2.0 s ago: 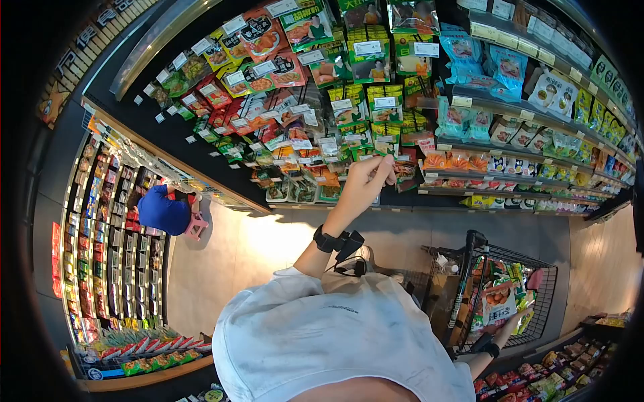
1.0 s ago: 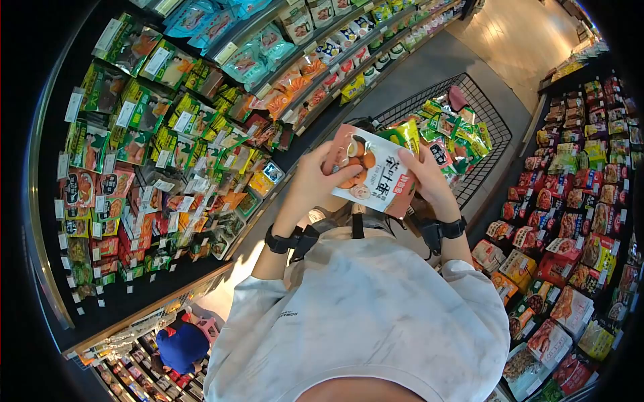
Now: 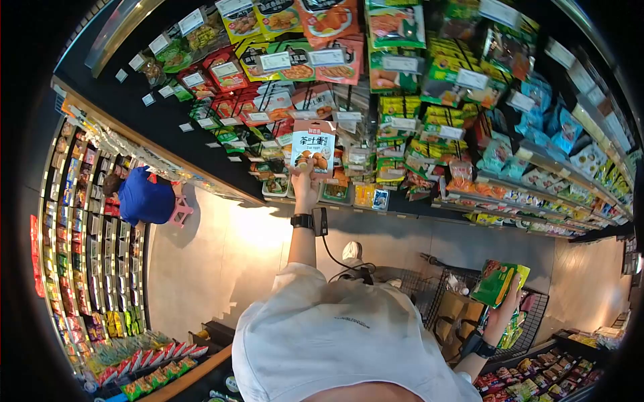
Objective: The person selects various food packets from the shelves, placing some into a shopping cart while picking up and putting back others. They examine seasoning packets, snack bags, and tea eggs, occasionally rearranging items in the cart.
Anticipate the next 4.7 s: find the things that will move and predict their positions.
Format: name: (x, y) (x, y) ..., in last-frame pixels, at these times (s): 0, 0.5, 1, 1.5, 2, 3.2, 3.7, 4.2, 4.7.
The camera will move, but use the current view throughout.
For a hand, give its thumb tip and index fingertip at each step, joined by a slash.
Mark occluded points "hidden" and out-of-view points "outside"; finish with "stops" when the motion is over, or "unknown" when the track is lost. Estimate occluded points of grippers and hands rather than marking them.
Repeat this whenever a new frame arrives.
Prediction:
white and pink tea egg seasoning packet: (313, 149) (312, 140) (307, 128) (309, 124) (315, 116) hidden hidden hidden hidden
green and yellow Sichuan peppercorn packet: (499, 284) (464, 267) (453, 257) (453, 258) (453, 263) (492, 232) (467, 227) (450, 169) (470, 53)
left hand: (310, 159)/(306, 159) (306, 149)/(304, 144) (305, 143)/(303, 137) (309, 133)/(307, 134) (316, 130)/(314, 132) (481, 228)/(479, 217) (453, 218)/(450, 214) (439, 150)/(438, 154) (463, 32)/(465, 37)
right hand: (519, 278)/(515, 274) (484, 257)/(481, 257) (475, 245)/(472, 245) (474, 248)/(469, 246) (476, 255)/(472, 254) (520, 297)/(508, 291) (520, 303)/(512, 298) (517, 277)/(505, 271) (509, 268)/(494, 262)

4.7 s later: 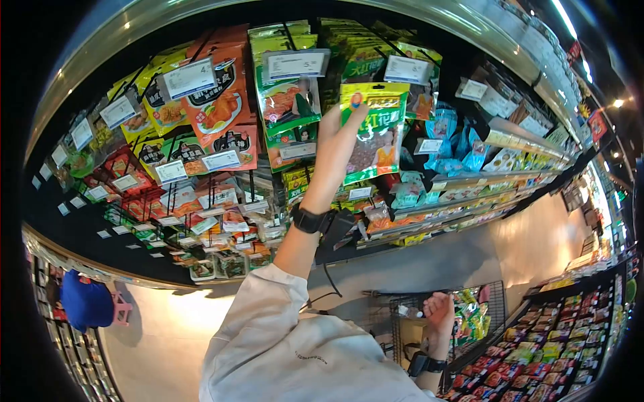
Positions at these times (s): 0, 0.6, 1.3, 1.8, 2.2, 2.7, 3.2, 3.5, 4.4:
green and yellow Sichuan peppercorn packet: (373, 131) (381, 101) (363, 96) (374, 104) (372, 95) (364, 81) (362, 80) (362, 80) hidden
light green pickled vegetable packet: hidden hidden hidden hidden hidden hidden hidden (492, 321) (396, 311)
left hand: (365, 107)/(367, 108) (382, 74)/(374, 85) (371, 62)/(361, 68) (367, 79)/(340, 58) (351, 97)/(337, 84) (337, 98)/(324, 93) (399, 142)/(395, 126) (420, 215)/(426, 209) (381, 313)/(381, 307)
right hand: (452, 295)/(437, 295) (438, 302)/(422, 301) (432, 303)/(416, 303) (475, 316)/(460, 314) (525, 321)/(519, 316) (460, 313)/(457, 314) (478, 319)/(473, 317) (495, 320)/(494, 322) (423, 311)/(424, 296)

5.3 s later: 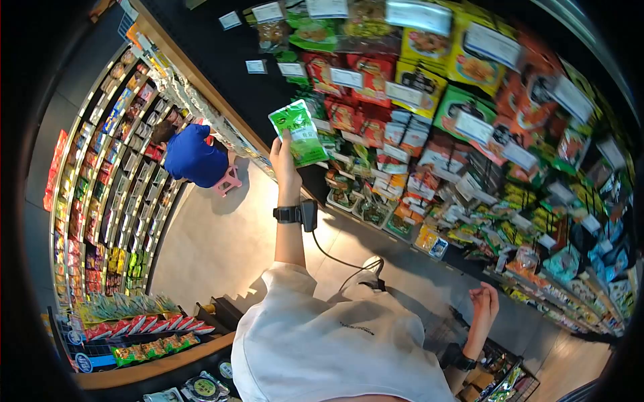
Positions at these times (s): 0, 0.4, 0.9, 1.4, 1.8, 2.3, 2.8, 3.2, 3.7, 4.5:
light green pickled vegetable packet: (298, 134) (272, 93) (273, 82) (275, 81) (283, 71) (287, 69) hidden hidden hidden hidden
left hand: (285, 131)/(292, 129) (261, 91)/(267, 91) (260, 80)/(266, 80) (263, 78)/(269, 78) (274, 73)/(275, 78) (283, 86)/(280, 81) (389, 185)/(391, 192) (532, 279)/(522, 285) (551, 308)/(545, 311) (548, 334)/(540, 336)
right hand: (489, 289)/(483, 284) (471, 261)/(465, 260) (460, 249)/(454, 247) (456, 250)/(450, 248) (456, 254)/(451, 251) (479, 282)/(473, 278) (522, 347)/(519, 341) (531, 377)/(530, 372) outside (496, 392)/(490, 391)

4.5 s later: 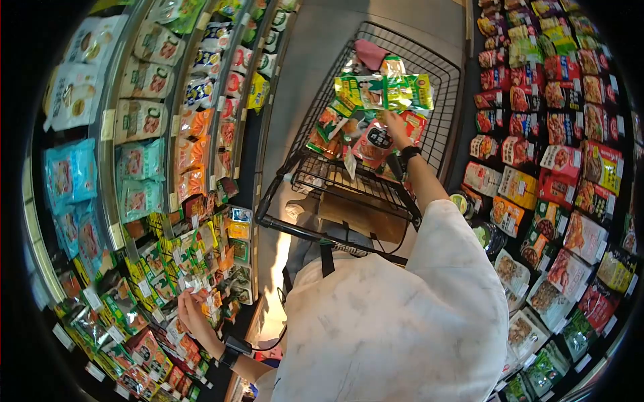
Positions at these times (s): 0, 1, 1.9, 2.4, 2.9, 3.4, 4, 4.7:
yellow fried chicken seasoning packet: hidden (385, 122) (400, 107) (278, 221) (207, 320) (204, 382) (182, 386) (177, 380)
left hand: (185, 293)/(195, 289) (189, 305)/(197, 300) (185, 301)/(193, 296) (193, 293)/(189, 278) (210, 330)/(214, 322) (207, 382)/(205, 378) (183, 390)/(182, 385) (179, 385)/(178, 380)
right hand: (385, 112)/(386, 116) (386, 134)/(396, 121) (401, 109)/(408, 104) (292, 231)/(294, 205) (208, 317)/(211, 308) (210, 323)/(213, 318) (207, 348)/(209, 342) (211, 355)/(212, 349)

